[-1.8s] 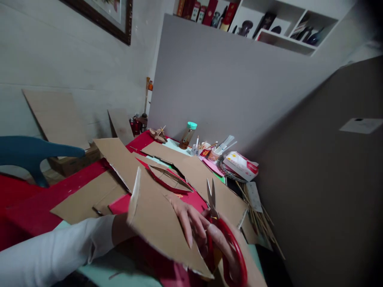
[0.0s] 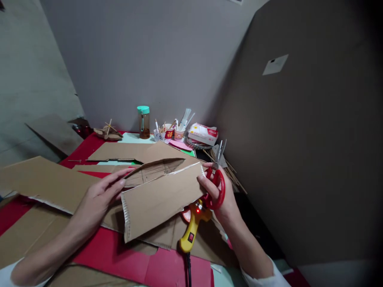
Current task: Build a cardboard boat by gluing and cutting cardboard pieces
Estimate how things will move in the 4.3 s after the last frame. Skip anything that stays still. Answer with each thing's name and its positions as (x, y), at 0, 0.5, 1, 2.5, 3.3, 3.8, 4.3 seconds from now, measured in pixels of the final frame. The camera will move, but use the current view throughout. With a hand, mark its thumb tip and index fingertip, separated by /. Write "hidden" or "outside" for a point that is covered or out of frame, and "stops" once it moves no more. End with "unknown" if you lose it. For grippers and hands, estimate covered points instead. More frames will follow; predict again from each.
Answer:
red-and-brown cardboard panel: (162, 201) (165, 192) (163, 194) (191, 200) (91, 170) (110, 184) (117, 182)
large red-handled scissors: (216, 177) (217, 177) (218, 176) (258, 237) (190, 214) (185, 218) (183, 217)
cardboard boat hull: (153, 170) (164, 165) (164, 166) (143, 172) stops
left hand: (134, 179)/(134, 170) (132, 187)/(135, 174) (126, 190)/(132, 176) (157, 180)/(176, 214) (141, 171)/(150, 173) (159, 180)/(166, 184) (156, 181)/(165, 185)
right hand: (199, 174)/(204, 168) (200, 173)/(207, 167) (201, 172)/(207, 165) (210, 207)/(241, 203) (163, 220)/(170, 207) (163, 214)/(165, 204) (161, 213)/(167, 209)

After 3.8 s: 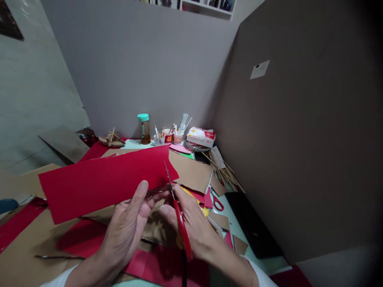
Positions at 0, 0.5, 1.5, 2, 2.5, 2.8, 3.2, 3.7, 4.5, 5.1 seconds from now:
red-and-brown cardboard panel: (111, 183) (117, 181) (120, 188) (109, 192) (103, 200) (95, 212) (94, 217) (97, 222) (101, 222) (113, 161)
large red-handled scissors: (178, 214) (177, 213) (179, 212) (181, 213) (178, 215) (179, 216) (180, 217) (183, 212) (184, 212) (193, 196)
left hand: (153, 179)/(161, 183) (151, 179)/(160, 184) (152, 182)/(160, 188) (160, 189)/(164, 194) (147, 186)/(150, 185) (156, 208)/(147, 200) (157, 203)/(155, 216) (160, 206)/(168, 221) (166, 213)/(168, 239) (140, 187)/(131, 181)
right hand: (158, 209)/(161, 201) (157, 208)/(163, 206) (160, 203)/(168, 215) (159, 203)/(160, 209) (158, 205)/(169, 224) (155, 208)/(165, 223) (162, 209)/(171, 224) (159, 206)/(170, 192) (170, 216)/(166, 218) (173, 192)/(177, 196)

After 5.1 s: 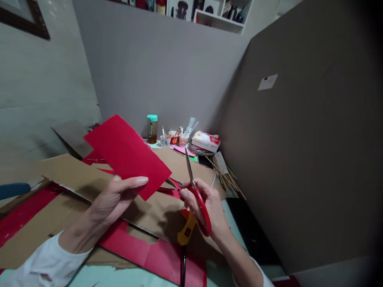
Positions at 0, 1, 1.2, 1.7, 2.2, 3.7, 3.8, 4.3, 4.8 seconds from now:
red-and-brown cardboard panel: (127, 155) (167, 180) (169, 183) (171, 184) (181, 184) (196, 169) (197, 169) (193, 172) (194, 171)
large red-handled scissors: (197, 195) (194, 199) (197, 197) (199, 200) (210, 195) (222, 185) (223, 184) (217, 186) (217, 183)
cardboard boat hull: (170, 189) (170, 189) (170, 189) (170, 189) (170, 189) (165, 182) (166, 182) (163, 181) (159, 181)
small red cardboard scrap: hidden hidden hidden hidden (152, 176) (162, 178) (163, 178) (162, 176) (160, 173)
left hand: (149, 181)/(142, 175) (166, 196)/(173, 183) (168, 190)/(176, 182) (171, 194)/(180, 184) (180, 207)/(182, 212) (159, 174)/(163, 173) (161, 174)/(165, 171) (163, 176)/(163, 179) (157, 168)/(155, 170)
right hand: (179, 188)/(181, 193) (173, 193)/(175, 185) (178, 192)/(174, 182) (181, 191)/(178, 185) (192, 186)/(192, 182) (207, 175)/(206, 171) (208, 174)/(207, 172) (203, 175)/(201, 173) (204, 174)/(203, 172)

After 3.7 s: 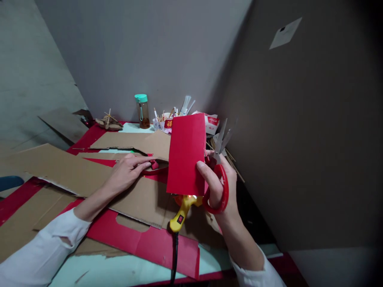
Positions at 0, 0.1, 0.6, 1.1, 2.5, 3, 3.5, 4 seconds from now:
red-and-brown cardboard panel: (187, 155) (188, 154) (184, 158) (186, 157) (167, 148) (139, 161) (135, 162) (137, 165)
large red-handled scissors: (217, 171) (219, 170) (212, 173) (212, 169) (184, 193) (164, 201) (199, 177) (184, 190)
cardboard boat hull: (156, 170) (157, 169) (155, 169) (150, 169) (140, 168) hidden hidden hidden
left hand: (150, 162)/(155, 159) (152, 161)/(158, 157) (155, 163)/(157, 165) (148, 154)/(147, 157) (112, 207)/(129, 183) (150, 172)/(146, 182) (135, 166)/(139, 164) (154, 178)/(158, 167)
right hand: (199, 161)/(199, 157) (200, 160)/(201, 157) (195, 161)/(194, 158) (196, 160)/(196, 158) (181, 184)/(175, 172) (169, 202)/(154, 182) (180, 168)/(184, 161) (161, 188)/(168, 188)

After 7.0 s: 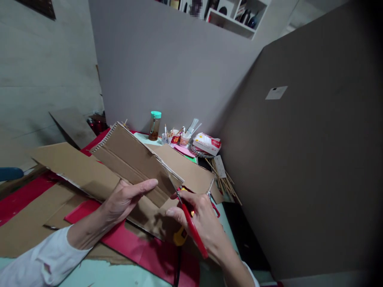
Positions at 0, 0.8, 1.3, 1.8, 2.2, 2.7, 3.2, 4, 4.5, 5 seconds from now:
red-and-brown cardboard panel: (136, 163) (138, 170) (140, 173) (141, 175) (141, 178) (144, 184) (152, 208) (161, 254) (158, 261) (169, 235)
large red-handled scissors: (187, 217) (187, 212) (187, 211) (184, 212) (185, 212) (183, 217) (195, 251) outside outside outside
left hand: (162, 186)/(142, 195) (164, 185)/(162, 190) unknown
right hand: (164, 209)/(178, 215) (166, 205)/(181, 207) (168, 202)/(175, 188) (163, 203)/(171, 187) (160, 205)/(167, 190) (161, 206)/(170, 212) (169, 232)/(181, 251) outside outside outside

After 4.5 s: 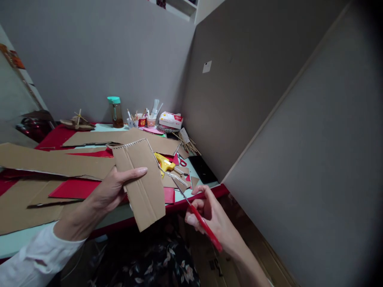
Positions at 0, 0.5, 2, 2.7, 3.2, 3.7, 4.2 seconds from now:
red-and-brown cardboard panel: (140, 183) (144, 168) (129, 167) (131, 182) (135, 189) (134, 189) (140, 199)
large red-handled scissors: (196, 214) (193, 225) (164, 185) (169, 192) (167, 194) (164, 190) (167, 198)
left hand: (152, 169)/(147, 159) (157, 157)/(150, 146) (132, 150)/(134, 144) (138, 166)/(142, 159) (142, 174)/(145, 165) (137, 168)/(140, 164) (142, 161)/(148, 156)
right hand: (183, 218)/(193, 199) (182, 238)/(188, 219) (148, 184)/(154, 181) (147, 190)/(167, 192) (143, 195)/(166, 195) (140, 190)/(169, 192) (140, 197)/(157, 198)

